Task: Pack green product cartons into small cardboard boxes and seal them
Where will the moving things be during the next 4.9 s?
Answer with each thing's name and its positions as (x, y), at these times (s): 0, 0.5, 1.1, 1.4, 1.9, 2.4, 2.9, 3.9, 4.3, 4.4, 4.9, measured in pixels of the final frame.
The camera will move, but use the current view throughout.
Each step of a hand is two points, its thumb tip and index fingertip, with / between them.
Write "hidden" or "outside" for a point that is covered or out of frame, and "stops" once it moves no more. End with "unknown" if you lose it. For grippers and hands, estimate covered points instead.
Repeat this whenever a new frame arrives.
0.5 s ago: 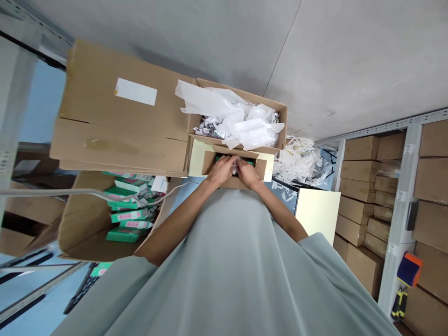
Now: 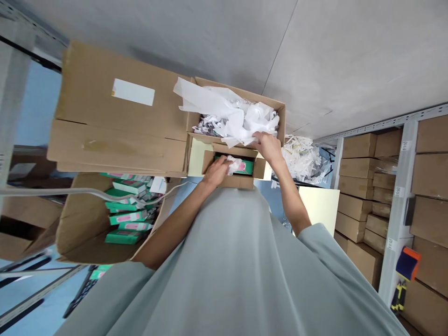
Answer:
small cardboard box: (234, 168) (234, 168) (234, 168) (234, 168) (234, 168) (233, 166) (235, 166) (303, 216) (320, 237) stops
white packing paper piece: (251, 137) (241, 154) (238, 167) (237, 166) (242, 168) stops
left hand: (227, 168)/(234, 164) (226, 167)/(229, 166) (229, 168)/(232, 166) (230, 168)/(234, 165) (212, 165)/(206, 153) (227, 188)/(229, 173) (223, 185)/(226, 168) (295, 207)/(298, 194) (311, 228)/(319, 215) (308, 234)/(318, 219) (317, 226)/(321, 217)
right hand: (255, 142)/(252, 136) (245, 161)/(244, 160) (241, 170)/(239, 171) (240, 169)/(238, 167) (265, 168)/(269, 166) (243, 180)/(244, 172) (247, 183)/(248, 170) (314, 233)/(306, 222) (322, 254)/(318, 244) (312, 249)/(318, 247) (318, 251)/(320, 251)

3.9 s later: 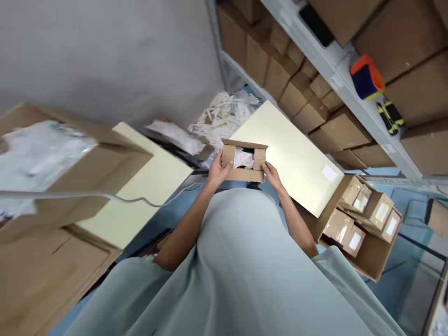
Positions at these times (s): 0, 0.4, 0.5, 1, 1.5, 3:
small cardboard box: (244, 161) (286, 155) (288, 156) (289, 154) (291, 153) (292, 145)
left hand: (232, 162)/(224, 149) (275, 157)/(272, 139) (276, 164)/(275, 143) (275, 150)/(274, 138) (279, 149)/(278, 146) (327, 109)/(328, 110)
right hand: (262, 163)/(257, 161) (297, 165)/(296, 161) (287, 172)/(298, 162) (298, 165)/(304, 161) (298, 161)/(298, 161) (354, 87)/(357, 85)

